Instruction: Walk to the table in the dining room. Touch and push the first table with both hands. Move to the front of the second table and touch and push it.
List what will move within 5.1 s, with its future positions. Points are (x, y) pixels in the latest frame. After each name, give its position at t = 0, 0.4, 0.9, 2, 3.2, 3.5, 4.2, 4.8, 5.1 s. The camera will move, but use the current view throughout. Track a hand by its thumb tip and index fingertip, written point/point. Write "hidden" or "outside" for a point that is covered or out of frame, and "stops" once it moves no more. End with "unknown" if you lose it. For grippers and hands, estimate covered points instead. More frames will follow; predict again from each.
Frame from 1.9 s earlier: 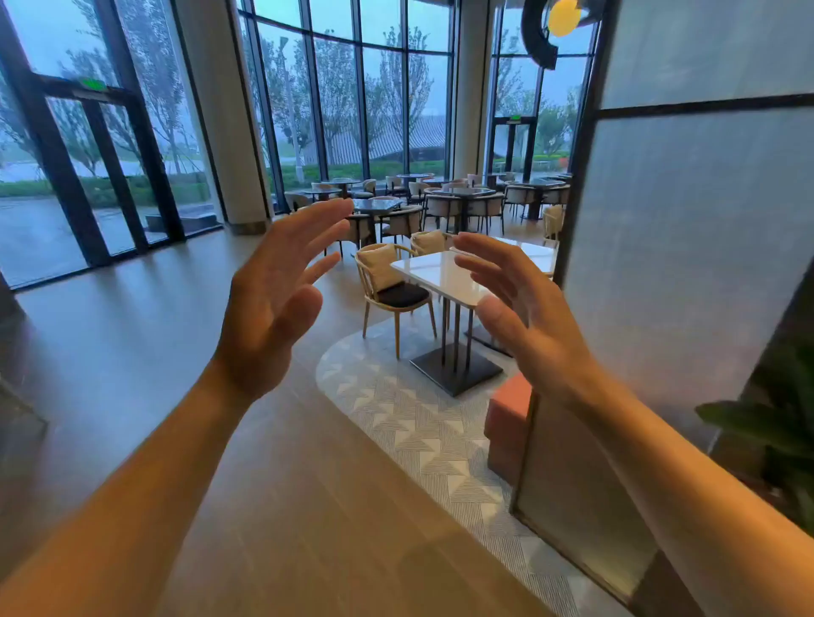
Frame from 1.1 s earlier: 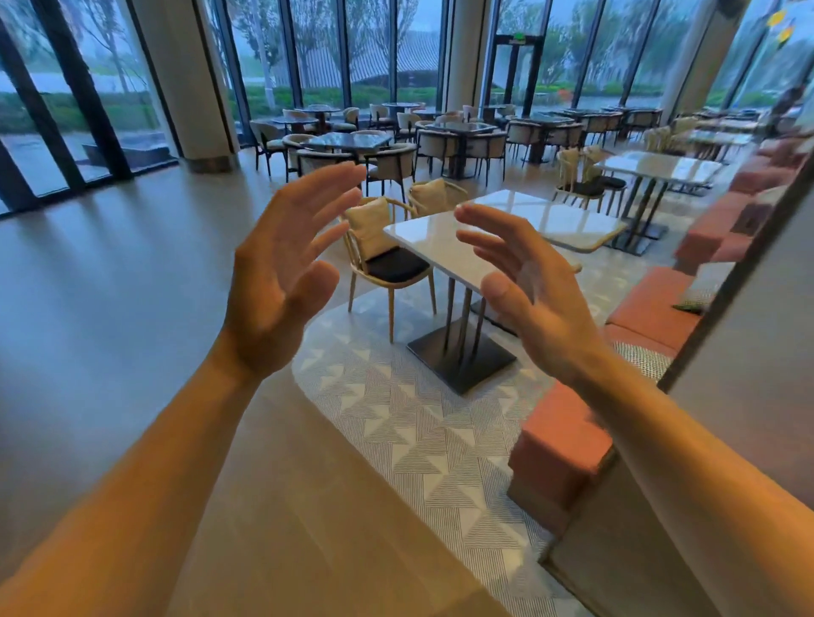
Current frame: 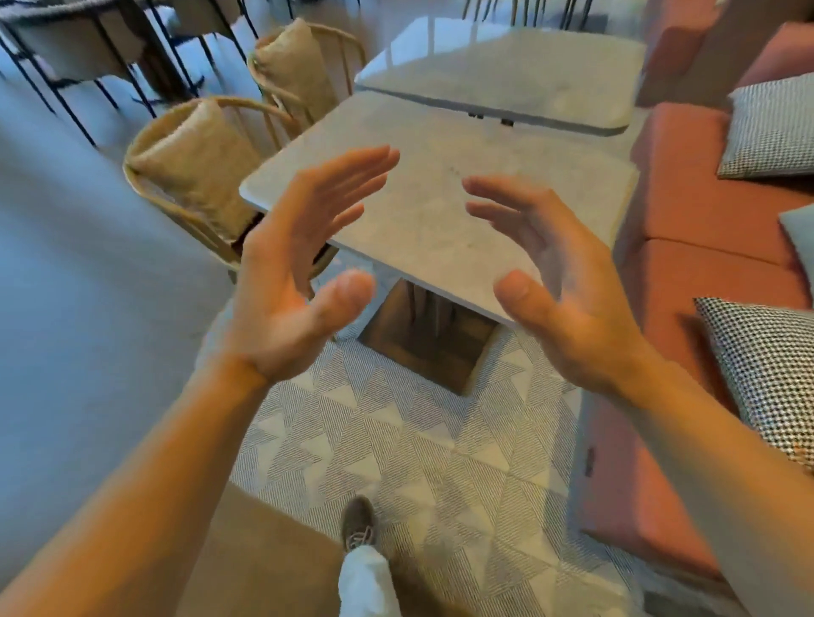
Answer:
grey marble-top table: (439, 197) (439, 197) (429, 200) (446, 189) (458, 190) stops
left hand: (381, 258)/(388, 159) (367, 225)/(382, 176) (379, 262)/(403, 218) (405, 259)/(424, 211) (422, 238)/(434, 210) (346, 118)/(353, 93) outside outside (223, 106)/(237, 69)
right hand: (497, 255)/(470, 178) (389, 231)/(415, 198) (401, 278)/(424, 238) (432, 270)/(455, 239) (445, 266)/(460, 231) (390, 149)/(425, 119) outside outside (223, 92)/(263, 77)

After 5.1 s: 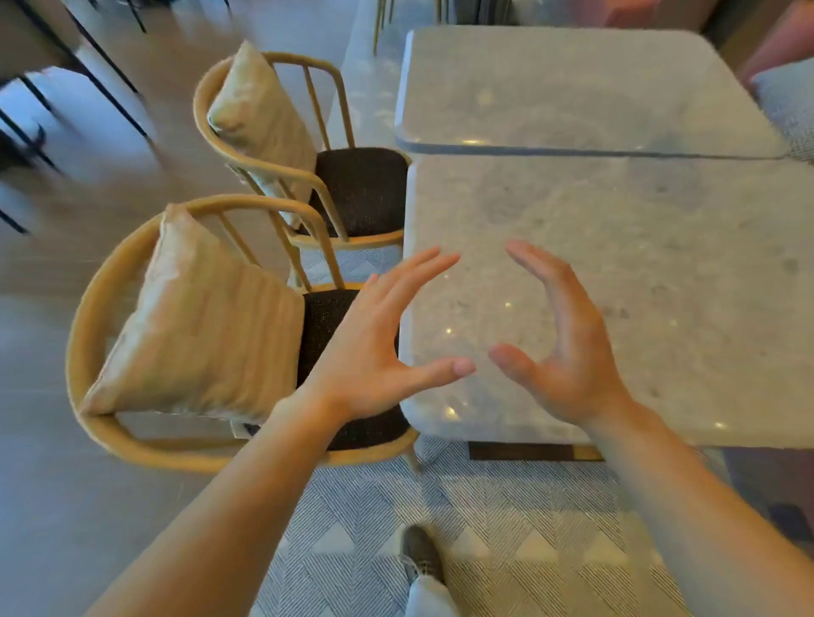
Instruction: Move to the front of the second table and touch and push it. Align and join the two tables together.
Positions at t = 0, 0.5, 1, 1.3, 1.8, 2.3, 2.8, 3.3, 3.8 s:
grey marble-top table: (636, 286) (623, 289) (613, 289) (612, 287) (625, 287) stops
left hand: (483, 362)/(456, 250) (487, 449)/(482, 363) (474, 426)/(476, 349) (478, 426)/(476, 354) (289, 109)/(298, 36) (96, 5)/outside (313, 115)/(340, 80) (373, 129)/(406, 117) (403, 180)/(403, 198)
right hand: (483, 332)/(504, 250) (480, 437)/(495, 365) (471, 417)/(490, 351) (474, 411)/(492, 351) (380, 125)/(429, 80) outside (304, 99)/(392, 95) (374, 139)/(418, 135) (391, 235)/(389, 249)

